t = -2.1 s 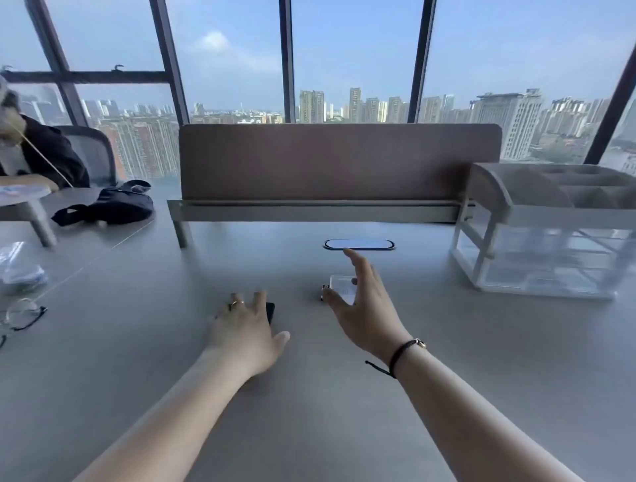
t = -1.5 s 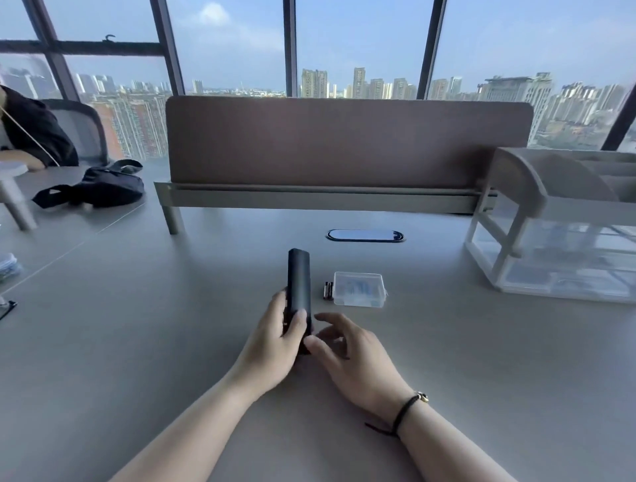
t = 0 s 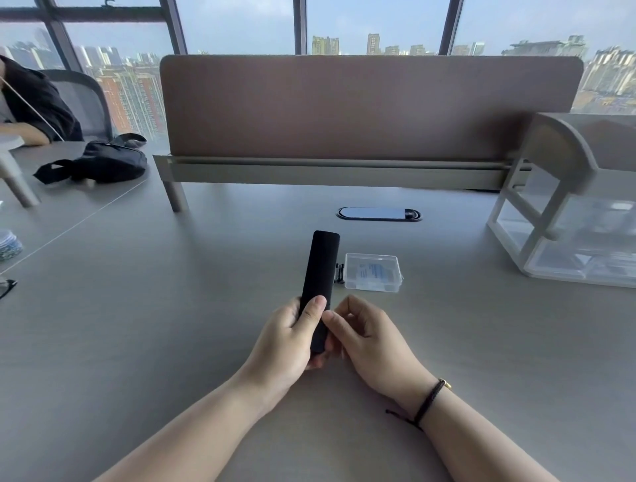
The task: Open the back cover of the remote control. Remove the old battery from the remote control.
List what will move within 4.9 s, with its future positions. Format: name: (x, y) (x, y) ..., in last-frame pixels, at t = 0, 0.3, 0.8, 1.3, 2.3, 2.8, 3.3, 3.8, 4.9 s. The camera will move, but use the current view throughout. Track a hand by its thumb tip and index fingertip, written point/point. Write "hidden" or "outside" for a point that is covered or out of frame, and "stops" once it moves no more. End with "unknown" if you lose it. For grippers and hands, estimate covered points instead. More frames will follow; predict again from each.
black remote control: (318, 291) (316, 287) (315, 283) (272, 269) (273, 266) (300, 301) (310, 306) stops
black battery cover: (318, 338) (318, 338) (321, 322) (278, 312) (271, 315) (247, 319) stops
left hand: (321, 295)/(331, 323) (322, 293)/(330, 314) (323, 292)/(331, 289) (277, 283)/(284, 279) (265, 278)/(265, 272) (317, 300)/(328, 318) (313, 291)/(337, 337) (314, 290)/(336, 343) (314, 292)/(333, 342)
right hand: (324, 313)/(336, 334) (324, 313)/(336, 326) (322, 323)/(329, 301) (312, 335)/(314, 315) (316, 334)/(316, 329) (328, 333)/(325, 315) (312, 358)/(309, 331) (318, 360)/(315, 360) (318, 361)/(310, 336)

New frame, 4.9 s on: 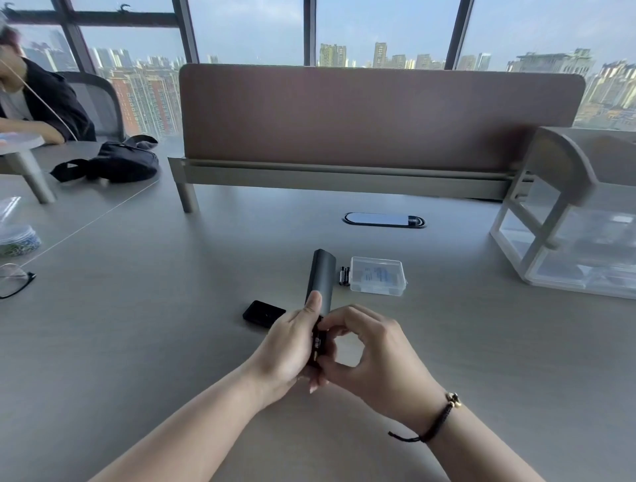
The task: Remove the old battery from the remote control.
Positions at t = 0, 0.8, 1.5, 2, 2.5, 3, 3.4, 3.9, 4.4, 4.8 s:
black remote control: (319, 304) (317, 299) (310, 298) (279, 280) (317, 299) (323, 303) (329, 304) (294, 281) (279, 274) (278, 282)
black and gold battery: (320, 341) (320, 333) (320, 326) (336, 325) hidden hidden hidden (286, 342) stops
black and gold battery: hidden hidden hidden (279, 311) (311, 332) (327, 328) (340, 325) (355, 322) (359, 313) (334, 327)
left hand: (323, 292)/(339, 341) (330, 302)/(326, 340) (321, 293)/(330, 320) (275, 267)/(296, 299) (315, 284)/(336, 331) (321, 292)/(337, 346) (326, 299)/(334, 351) (290, 275)/(306, 304) (274, 268)/(294, 296) (274, 267)/(295, 301)
right hand: (325, 357)/(318, 333) (315, 358)/(319, 366) (332, 341)/(332, 336) (342, 337)/(349, 338) (310, 352)/(314, 325) (313, 356)/(320, 334) (322, 332)/(329, 341) (360, 308)/(369, 314) (362, 319)/(367, 321) (334, 337)/(340, 323)

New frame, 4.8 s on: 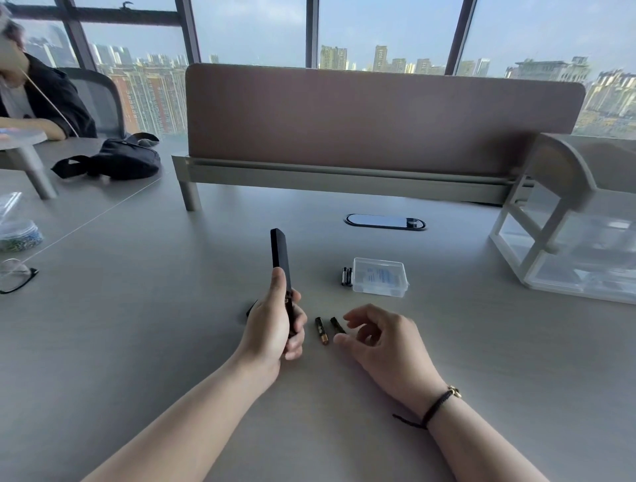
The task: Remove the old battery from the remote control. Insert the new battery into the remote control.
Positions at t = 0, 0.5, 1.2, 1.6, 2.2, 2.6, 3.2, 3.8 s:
black remote control: (283, 281) (283, 282) (280, 271) (276, 265) (278, 272) (304, 279) (301, 280) (307, 283)
black and gold battery: (338, 327) (312, 342) (312, 342) (312, 342) (312, 342) hidden hidden hidden
black and purple battery: (345, 276) (345, 276) (345, 276) (345, 276) (350, 317) (353, 324) hidden hidden
black and purple battery: (349, 276) (349, 276) (349, 276) (349, 276) (355, 315) hidden hidden hidden
left hand: (280, 266)/(299, 301) (282, 268)/(294, 301) (275, 259)/(295, 291) (268, 257)/(292, 287) (275, 257)/(301, 288) (296, 267)/(337, 289) (293, 268)/(333, 288) (305, 275)/(338, 293)
right hand: (337, 337)/(344, 322) (332, 349)/(328, 334) (326, 303)/(319, 280) (317, 294)/(330, 272) (353, 318)/(362, 323) (356, 325)/(349, 318) (349, 324)/(362, 334) (354, 308)/(386, 340)

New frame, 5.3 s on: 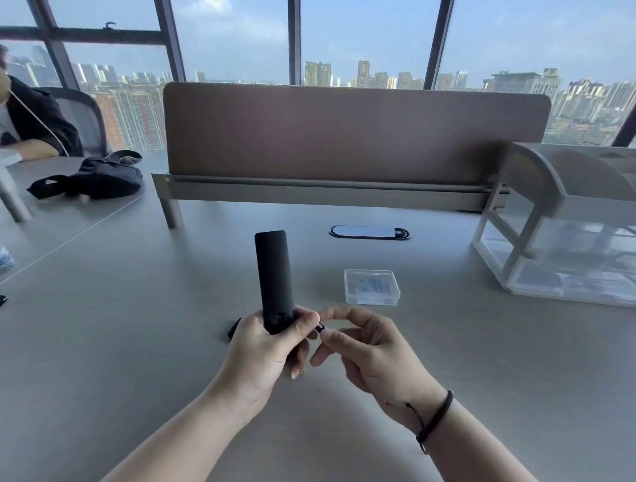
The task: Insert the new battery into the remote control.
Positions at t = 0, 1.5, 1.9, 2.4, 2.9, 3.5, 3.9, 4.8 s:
black remote control: (277, 294) (291, 309) (287, 306) (302, 310) (317, 305) (351, 338) (327, 322) (312, 318)
black and purple battery: (319, 327) (314, 327) (303, 336) (308, 344) (322, 328) hidden hidden hidden
black and purple battery: hidden hidden hidden hidden hidden hidden (353, 337) (313, 342)
left hand: (316, 315)/(319, 331) (301, 322)/(317, 318) (297, 317)/(314, 314) (306, 321)/(325, 320) (329, 330)/(337, 332) (374, 376)/(365, 364) (356, 358)/(347, 342) (308, 304)/(343, 328)
right hand: (325, 328)/(317, 322) (320, 334)/(327, 334) (307, 352)/(316, 351) (300, 365)/(332, 347) (313, 360)/(339, 348) (399, 288)/(369, 316) (354, 292)/(354, 320) (312, 340)/(318, 332)

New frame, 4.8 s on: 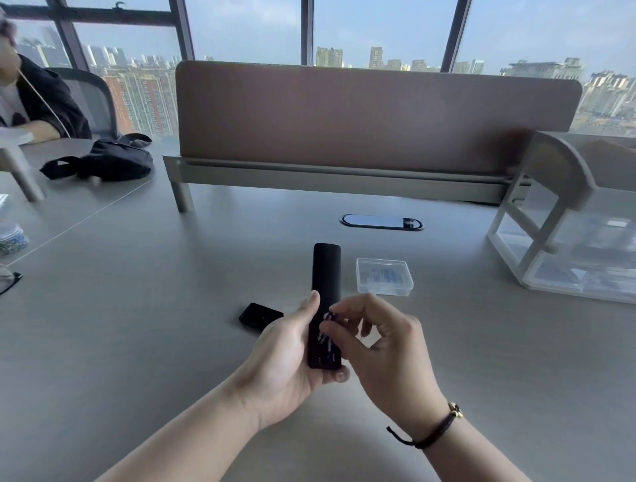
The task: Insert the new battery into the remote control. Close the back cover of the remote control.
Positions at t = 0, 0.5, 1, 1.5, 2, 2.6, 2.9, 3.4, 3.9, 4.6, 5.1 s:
black remote control: (326, 305) (320, 298) (313, 296) (250, 260) (240, 256) (215, 247) (270, 266) (287, 271) (280, 270) (286, 270) (290, 274)
black battery cover: (260, 317) (260, 317) (260, 317) (260, 317) (247, 327) (262, 276) (316, 306) (350, 323) (334, 309) (319, 313) (318, 318)
black and purple battery: hidden (325, 326) (318, 332) (264, 289) (259, 287) (244, 277) (294, 297) (310, 299) (306, 292) (308, 288) hidden
black and purple battery: (327, 329) (314, 334) (307, 333) (256, 294) (251, 293) (235, 283) (287, 302) (302, 305) (302, 302) (300, 293) hidden
left hand: (323, 291)/(357, 317) (323, 289)/(349, 310) (323, 304)/(339, 294) (262, 265)/(269, 254) (252, 262)/(258, 251) (220, 249)/(237, 246) (285, 278)/(291, 261) (296, 280)/(310, 267) (297, 280)/(307, 267) (321, 303)/(314, 270) (316, 305)/(318, 276)
right hand: (326, 327)/(333, 319) (318, 338)/(311, 311) (336, 313)/(345, 298) (342, 314)/(347, 311) (259, 334)/(273, 315) (294, 283)/(294, 283) (342, 310)/(344, 306) (339, 312)/(343, 302) (343, 312)/(339, 296) (328, 317)/(334, 318) (324, 318)/(334, 324)

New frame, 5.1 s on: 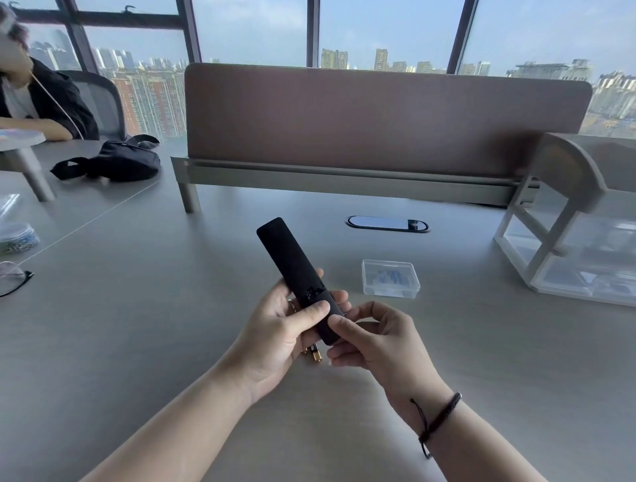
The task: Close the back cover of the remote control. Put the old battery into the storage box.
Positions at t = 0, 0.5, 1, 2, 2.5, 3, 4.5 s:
black remote control: (297, 274) (291, 274) (306, 280) (316, 289) (319, 296) (341, 309) (343, 328)
black battery cover: (329, 318) (327, 316) (338, 324) (322, 329) (320, 338) hidden hidden
left hand: (324, 306)/(325, 277) (325, 302)/(322, 276) (342, 309)/(332, 285) (321, 292)/(340, 300) (324, 292)/(349, 301) (343, 306)/(352, 317) (349, 322)/(353, 321)
right hand: (331, 319)/(341, 325) (332, 320)/(345, 321) (315, 334)/(331, 311) (313, 355)/(342, 330) (310, 344)/(323, 340) (345, 303)/(346, 313) (350, 315)/(346, 325)

